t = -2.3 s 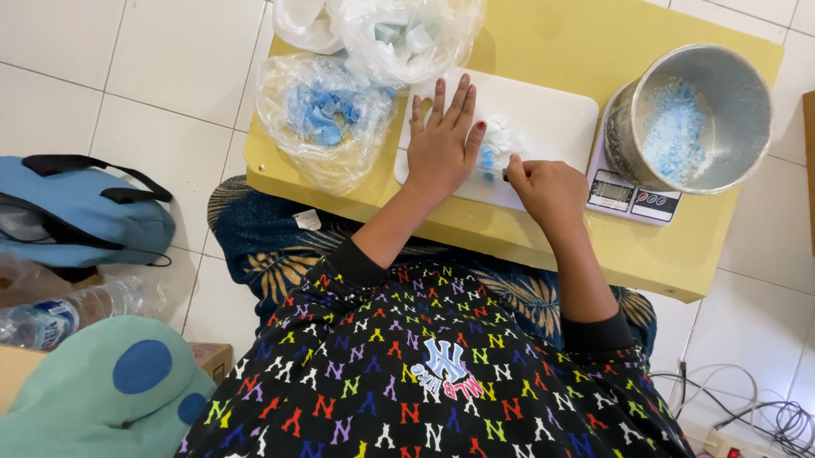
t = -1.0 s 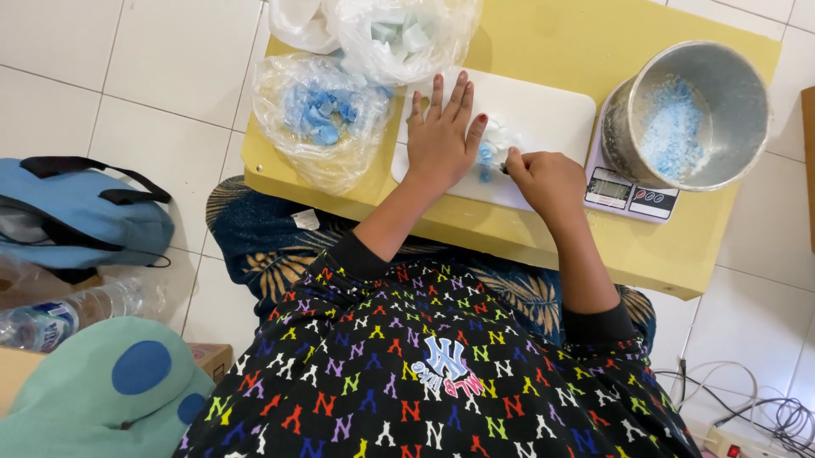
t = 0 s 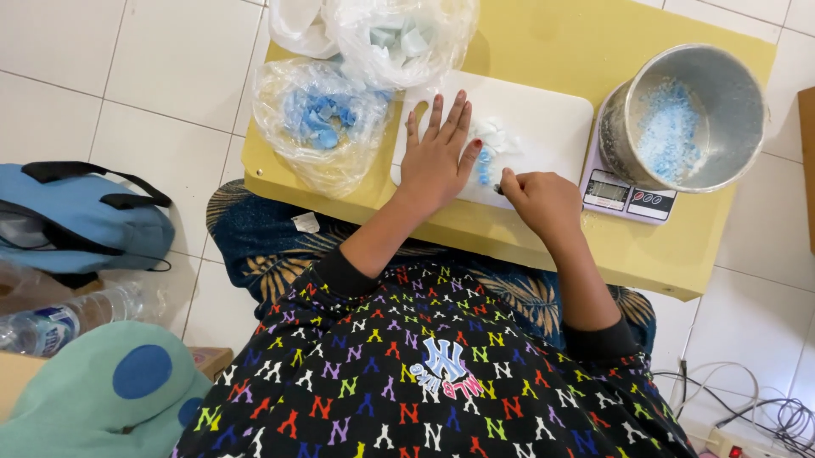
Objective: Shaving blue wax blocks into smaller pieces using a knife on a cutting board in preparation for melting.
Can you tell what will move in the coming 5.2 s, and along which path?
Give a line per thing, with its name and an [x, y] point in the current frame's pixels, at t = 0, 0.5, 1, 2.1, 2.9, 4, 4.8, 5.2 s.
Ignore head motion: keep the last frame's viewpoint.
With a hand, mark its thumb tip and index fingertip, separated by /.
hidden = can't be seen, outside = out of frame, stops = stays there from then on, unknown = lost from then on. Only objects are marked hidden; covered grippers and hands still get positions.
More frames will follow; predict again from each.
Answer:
kitchen knife with black handle: [486, 186] [492, 163] [487, 169] [486, 173] [489, 164] stops
left hand: [481, 142]/[471, 105] [489, 119]/[476, 73] [485, 124]/[472, 82] [483, 132]/[468, 91] [490, 119]/[476, 74] [485, 122]/[471, 82] [490, 115]/[476, 73] [488, 118]/[471, 78]
right hand: [505, 175]/[522, 214] [516, 149]/[510, 179] [511, 155]/[526, 194] [510, 160]/[521, 197] [513, 148]/[516, 186] [512, 151]/[518, 189] [515, 143]/[517, 179] [514, 146]/[529, 185]

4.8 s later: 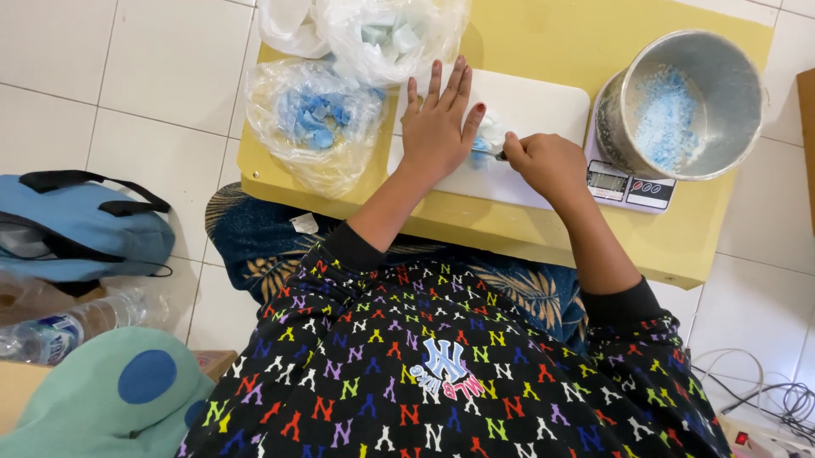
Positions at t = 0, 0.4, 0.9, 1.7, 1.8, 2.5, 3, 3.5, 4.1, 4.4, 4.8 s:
kitchen knife with black handle: [486, 153] [485, 154] [489, 146] [486, 148] [485, 154] [485, 154] [480, 157] [481, 162] [481, 173] [486, 163] [491, 146]
left hand: [483, 109]/[468, 67] [482, 112]/[463, 72] [487, 103]/[470, 63] [483, 105]/[465, 64] [482, 111]/[464, 70] [479, 113]/[464, 70] [477, 116]/[457, 74] [475, 116]/[458, 76] [479, 124]/[464, 83] [483, 118]/[471, 75] [489, 101]/[484, 56]
right hand: [510, 136]/[513, 172] [510, 139]/[526, 177] [515, 129]/[528, 171] [511, 132]/[521, 171] [510, 137]/[516, 173] [509, 138]/[509, 171] [504, 143]/[518, 181] [506, 145]/[517, 186] [507, 157]/[516, 199] [516, 148]/[519, 186] [526, 136]/[522, 177]

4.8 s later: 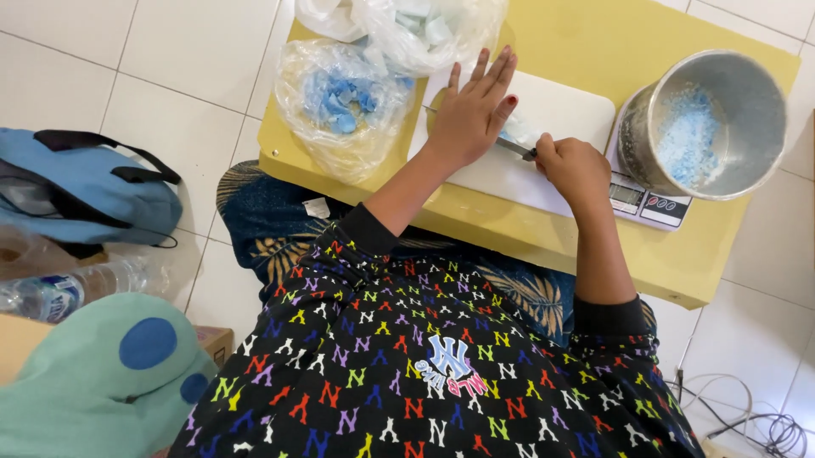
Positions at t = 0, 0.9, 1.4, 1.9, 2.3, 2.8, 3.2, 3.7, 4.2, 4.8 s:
kitchen knife with black handle: [512, 146] [496, 139] [494, 141] [495, 141] [503, 130] [507, 139] [505, 133] [506, 153] [501, 151] [500, 168]
small blue wax piece: hidden hidden [370, 106] [353, 103] [455, 130] [473, 148] [491, 151] [490, 153] [490, 153] hidden
left hand: [517, 101]/[515, 56] [352, 137]/[354, 112] [371, 115]/[364, 95] [362, 103]/[353, 98] [456, 134]/[462, 122] [476, 155]/[481, 138] [493, 154]/[495, 146] [504, 111]/[504, 73] [500, 109]/[499, 73] [501, 125]/[492, 84]
right hand: [549, 140]/[540, 181] [541, 144]/[543, 179] [542, 141]/[552, 179] [543, 145]/[544, 180] [548, 139]/[542, 184] [545, 149]/[537, 191] [539, 142]/[538, 177] [527, 141]/[524, 173] [527, 140]/[529, 173] [522, 155]/[513, 182]

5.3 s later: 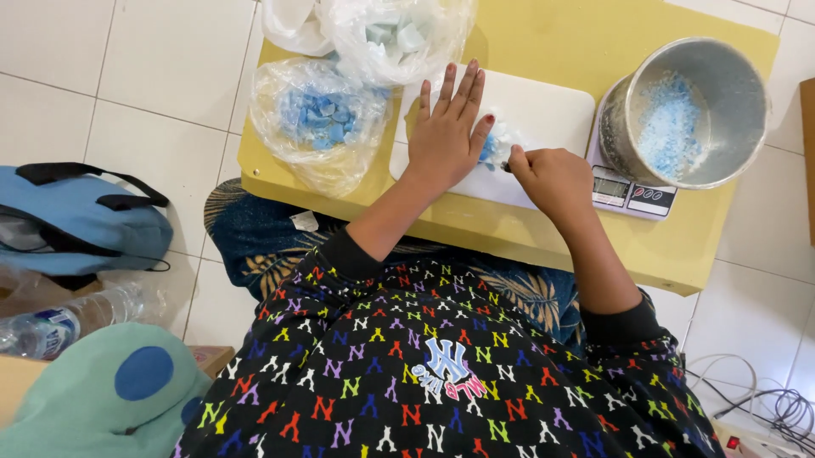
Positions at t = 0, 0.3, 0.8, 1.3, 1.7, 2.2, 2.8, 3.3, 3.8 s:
right hand: [518, 149]/[512, 175] [513, 143]/[521, 179] [512, 142]/[528, 181] [514, 146]/[514, 180] [512, 147]/[525, 185] [510, 144]/[528, 182] [513, 145]/[507, 176] [510, 148]/[525, 186] [514, 145]/[522, 186]

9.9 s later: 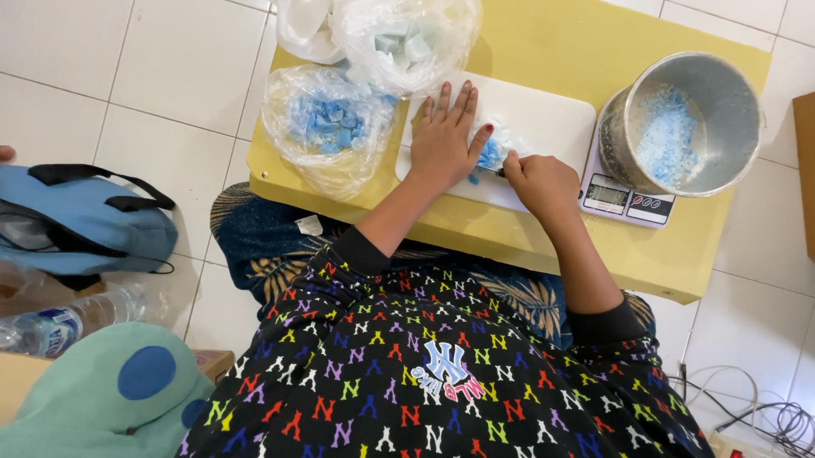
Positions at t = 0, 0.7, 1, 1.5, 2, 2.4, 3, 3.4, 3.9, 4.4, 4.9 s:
kitchen knife with black handle: [489, 170] [489, 168] [490, 168] [495, 162] [492, 161] [490, 170] [478, 165] [471, 162] stops
clear plastic bag of blue wax chunks: [327, 129] [327, 129] [327, 129] [327, 129] [327, 129] [327, 129] [327, 129] [356, 123] [366, 129] stops
left hand: [491, 128]/[474, 88] [491, 129]/[475, 93] [493, 129]/[476, 92] [497, 120]/[480, 77] [495, 121]/[476, 82] [493, 135]/[475, 97] [415, 99]/[428, 85] [341, 104]/[329, 72] [347, 122]/[360, 123] [350, 117]/[341, 97] [355, 129]/[359, 85]

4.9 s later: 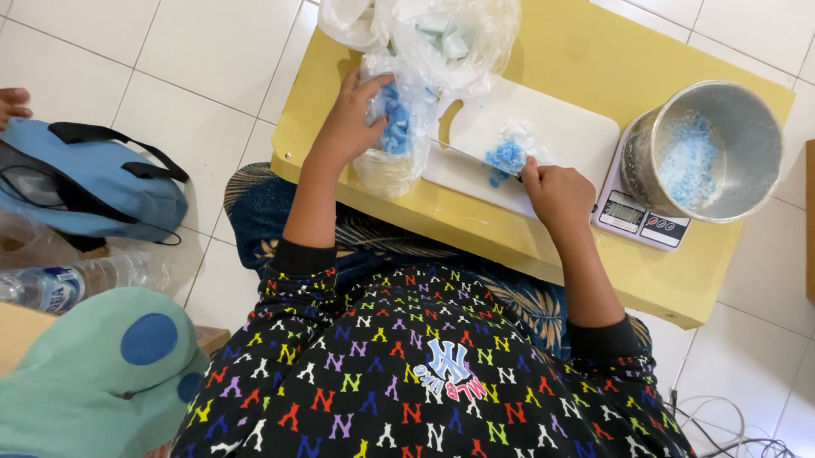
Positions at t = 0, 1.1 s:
left hand: [385, 120]/[394, 77] [379, 109]/[373, 100]

